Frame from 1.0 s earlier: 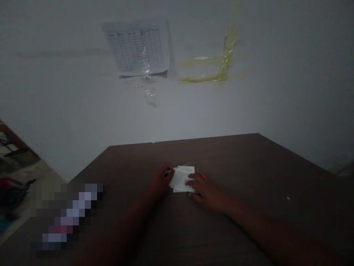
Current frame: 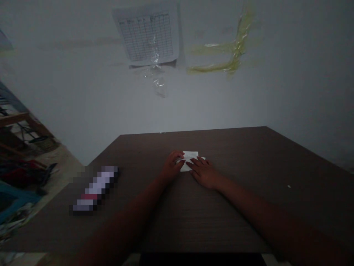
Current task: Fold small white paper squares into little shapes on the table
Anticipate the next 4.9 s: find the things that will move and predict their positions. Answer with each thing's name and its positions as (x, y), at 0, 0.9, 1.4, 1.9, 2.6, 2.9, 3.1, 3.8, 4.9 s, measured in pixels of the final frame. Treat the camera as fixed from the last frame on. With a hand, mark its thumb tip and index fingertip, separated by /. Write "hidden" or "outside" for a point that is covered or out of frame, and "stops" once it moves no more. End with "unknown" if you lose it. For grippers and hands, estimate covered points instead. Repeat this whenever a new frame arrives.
small white printed paper square: (190, 165) (189, 164) (190, 175) (193, 185) (191, 182) stops
left hand: (186, 158)/(185, 157) (180, 172)/(182, 170) (184, 181)/(184, 183) (184, 184)/(184, 185) (183, 182)/(186, 180) (183, 187)/(187, 179) (184, 189)/(188, 180) (185, 191)/(189, 180) (186, 192)/(190, 180)
right hand: (190, 172)/(184, 164) (194, 173)/(189, 157) (198, 183)/(192, 181) (204, 179)/(200, 181) (202, 183)/(197, 181) (204, 180)/(196, 174) (204, 176)/(199, 173) (203, 182)/(197, 180) (200, 192)/(192, 188)

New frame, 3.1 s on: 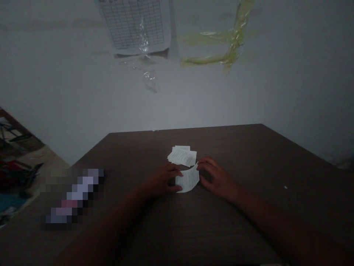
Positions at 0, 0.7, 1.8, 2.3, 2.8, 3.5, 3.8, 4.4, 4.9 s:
right hand: (199, 176)/(193, 172) (198, 182)/(192, 180) (194, 192)/(187, 188) (194, 194)/(186, 191) (195, 197)/(185, 192) (194, 190)/(187, 190) (193, 190)/(187, 187) (193, 198)/(185, 189) (193, 191)/(185, 189)

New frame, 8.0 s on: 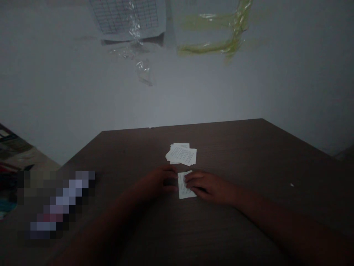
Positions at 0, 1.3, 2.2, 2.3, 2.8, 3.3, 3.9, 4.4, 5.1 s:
left hand: (176, 191)/(180, 183) (177, 193)/(182, 187) (176, 190)/(180, 192) (175, 189)/(180, 192) (177, 186)/(182, 181) stops
right hand: (189, 191)/(182, 193) (190, 195)/(181, 190) (190, 194)/(180, 189) (189, 194)/(180, 189) (189, 194)/(180, 189) (188, 194)/(179, 189) (189, 195)/(181, 189) (194, 180)/(191, 182) (194, 193)/(189, 179)

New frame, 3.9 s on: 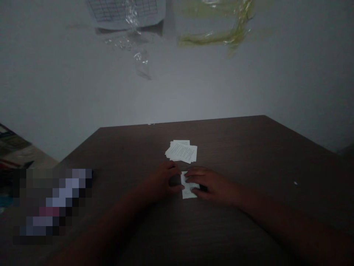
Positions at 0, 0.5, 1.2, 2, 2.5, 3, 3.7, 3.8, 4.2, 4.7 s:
left hand: (179, 187)/(183, 179) (180, 187)/(183, 179) (181, 189)/(183, 180) (176, 188)/(181, 181) (179, 186)/(181, 184) (182, 189)/(178, 184) (182, 189)/(178, 185) (182, 189)/(178, 185) (182, 188)/(184, 177) (182, 190)/(190, 184)
right hand: (189, 192)/(181, 186) (194, 177)/(191, 180) (194, 190)/(189, 176) (194, 191)/(188, 177) (193, 190)/(187, 177) (193, 181)/(189, 177) (193, 178)/(190, 178) (194, 181)/(190, 178) (195, 186)/(190, 177) (194, 172)/(192, 174)

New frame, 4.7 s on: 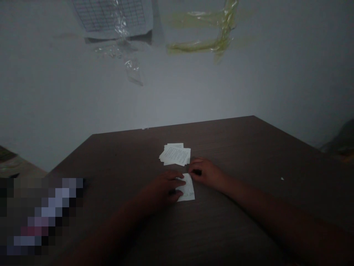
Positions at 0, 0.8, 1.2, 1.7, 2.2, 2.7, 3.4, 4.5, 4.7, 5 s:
left hand: (178, 194)/(186, 187) (178, 194)/(189, 185) (177, 194)/(189, 184) (176, 192)/(188, 184) (177, 192)/(187, 183) (182, 194)/(188, 182) (186, 198)/(190, 181) (189, 202)/(190, 181) stops
right hand: (189, 175)/(187, 177) (189, 189)/(187, 177) (193, 202)/(182, 177) (192, 189)/(188, 179) (190, 174)/(190, 170) (191, 179)/(188, 173) (192, 179)/(190, 173) (196, 198)/(188, 184) (198, 202)/(188, 188) (196, 200)/(193, 188)

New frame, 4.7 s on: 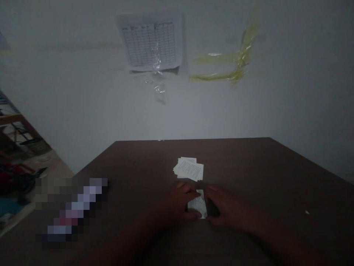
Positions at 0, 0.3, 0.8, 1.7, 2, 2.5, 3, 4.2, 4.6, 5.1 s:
left hand: (200, 222)/(201, 199) (198, 221)/(201, 199) (197, 219)/(202, 200) (198, 221)/(202, 200) (196, 219)/(200, 201) (198, 223)/(200, 199) (196, 224)/(202, 199) (198, 223)/(202, 197) (197, 223)/(203, 198) (191, 212)/(199, 198)
right hand: (210, 223)/(200, 206) (208, 221)/(205, 207) (202, 209)/(201, 200) (200, 194)/(197, 195) (201, 189)/(199, 191) (203, 196)/(198, 190) (204, 215)/(197, 198) (204, 205)/(203, 194) (201, 194)/(204, 190) (202, 200)/(202, 200)

